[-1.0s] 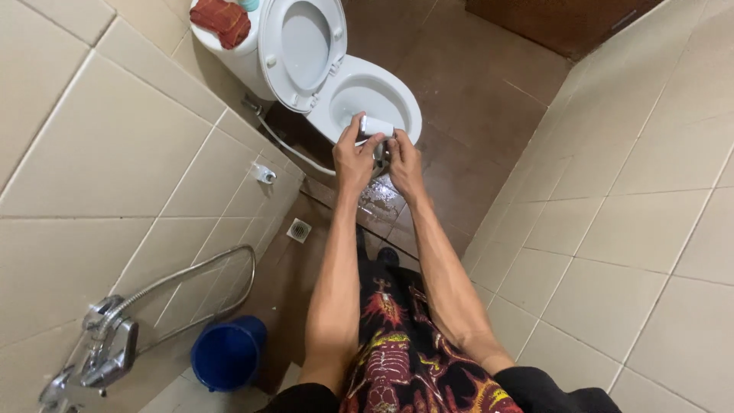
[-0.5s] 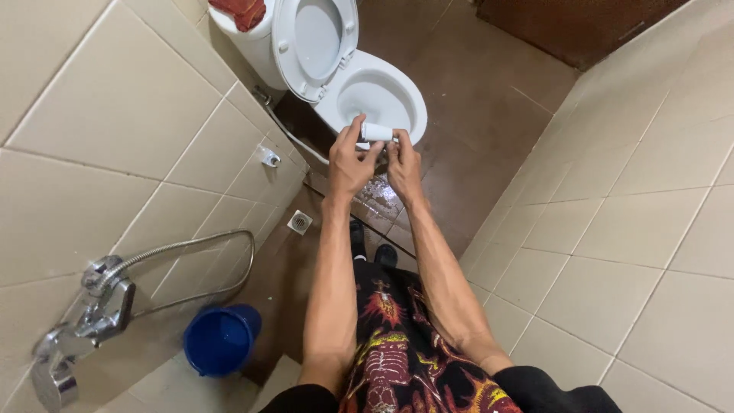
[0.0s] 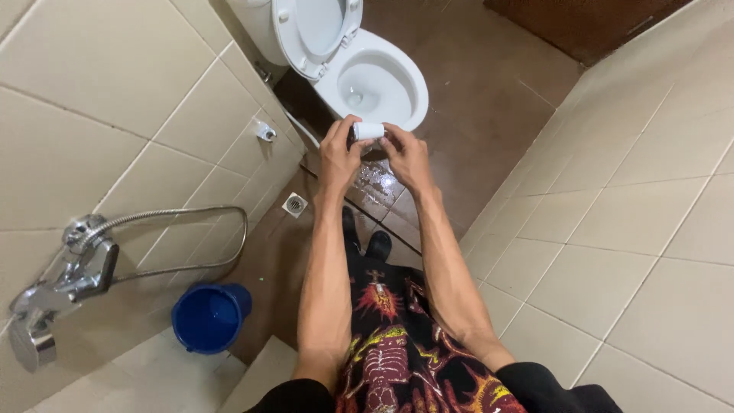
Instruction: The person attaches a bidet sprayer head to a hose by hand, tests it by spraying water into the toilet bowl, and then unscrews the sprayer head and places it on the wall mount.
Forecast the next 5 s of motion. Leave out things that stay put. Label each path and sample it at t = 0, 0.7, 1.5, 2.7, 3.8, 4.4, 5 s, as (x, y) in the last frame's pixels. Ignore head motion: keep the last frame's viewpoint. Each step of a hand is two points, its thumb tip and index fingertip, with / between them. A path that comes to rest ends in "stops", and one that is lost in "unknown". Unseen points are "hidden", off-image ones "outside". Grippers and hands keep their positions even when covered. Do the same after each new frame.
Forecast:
white and chrome bidet sprayer with hose: (368, 132) (344, 137) (318, 158) (279, 162) (272, 171) (272, 169) (270, 164)
left hand: (366, 138)/(359, 120) (342, 145)/(334, 125) (313, 165)/(308, 140) (273, 171)/(262, 153) (269, 181)/(254, 164) (271, 177)/(258, 158) (269, 172)/(255, 156)
right hand: (382, 142)/(384, 125) (356, 146)/(355, 129) (329, 166)/(328, 148) (288, 169)/(284, 149) (294, 174)/(275, 157) (294, 173)/(271, 154) (284, 168)/(274, 151)

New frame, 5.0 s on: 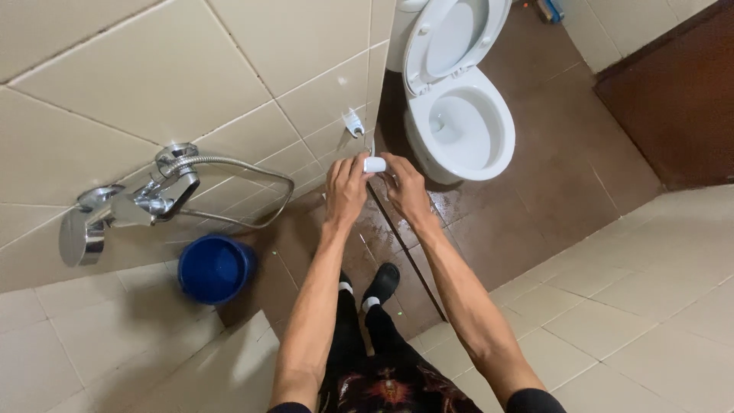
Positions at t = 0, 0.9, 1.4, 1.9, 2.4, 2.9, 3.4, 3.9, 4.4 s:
white and chrome bidet sprayer with hose: (374, 165) (371, 142) (369, 137) (368, 131) (367, 127) stops
left hand: (369, 173)/(366, 152) (361, 152)/(363, 130) (361, 148)/(363, 127) (362, 141)/(362, 123) (362, 136)/(362, 119) (363, 137)/(364, 119) (365, 136)/(364, 120) (372, 138)/(362, 116) (371, 147)/(359, 123)
right hand: (382, 174)/(382, 155) (376, 152)/(377, 132) (374, 143)/(374, 128) (373, 136)/(373, 121) (372, 130)/(371, 115) (374, 131)/(372, 117) (372, 130)/(372, 116) (375, 127)/(375, 112) (375, 130)/(379, 114)

